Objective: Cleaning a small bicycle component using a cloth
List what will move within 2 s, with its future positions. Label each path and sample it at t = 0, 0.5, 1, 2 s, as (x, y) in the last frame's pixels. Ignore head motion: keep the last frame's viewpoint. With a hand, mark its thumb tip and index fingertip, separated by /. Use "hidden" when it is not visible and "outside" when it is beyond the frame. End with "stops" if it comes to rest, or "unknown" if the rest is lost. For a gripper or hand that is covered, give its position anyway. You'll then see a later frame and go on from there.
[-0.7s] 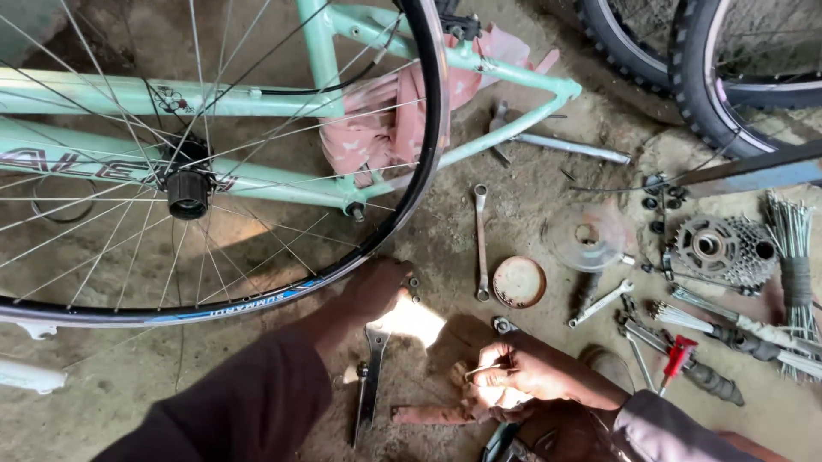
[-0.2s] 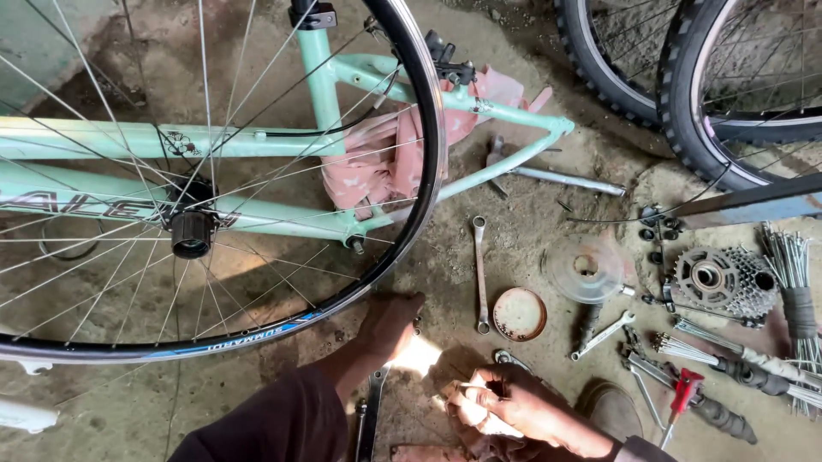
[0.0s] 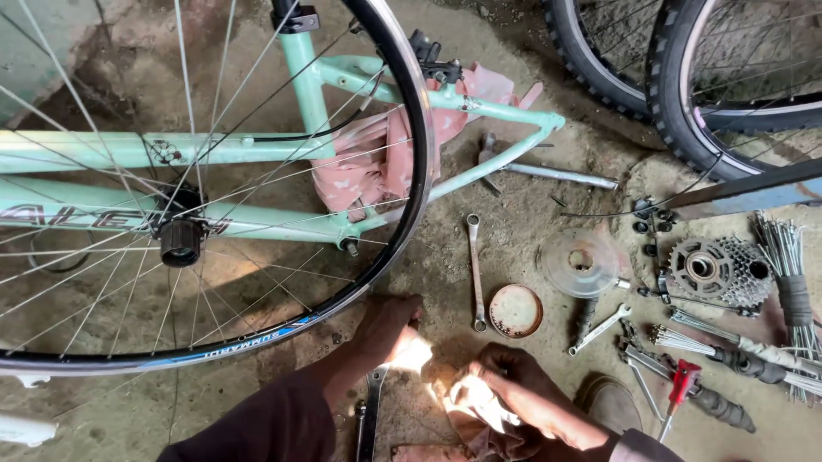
dirty brownish cloth rag: (473, 400) (464, 350) (474, 351) (485, 363)
left hand: (418, 316)/(414, 325) (448, 363)/(448, 351) (461, 360)/(463, 345) (470, 352)/(486, 336)
right hand: (471, 368)/(475, 383) (472, 360)/(469, 350) (488, 354)/(488, 351) (483, 340)/(475, 346)

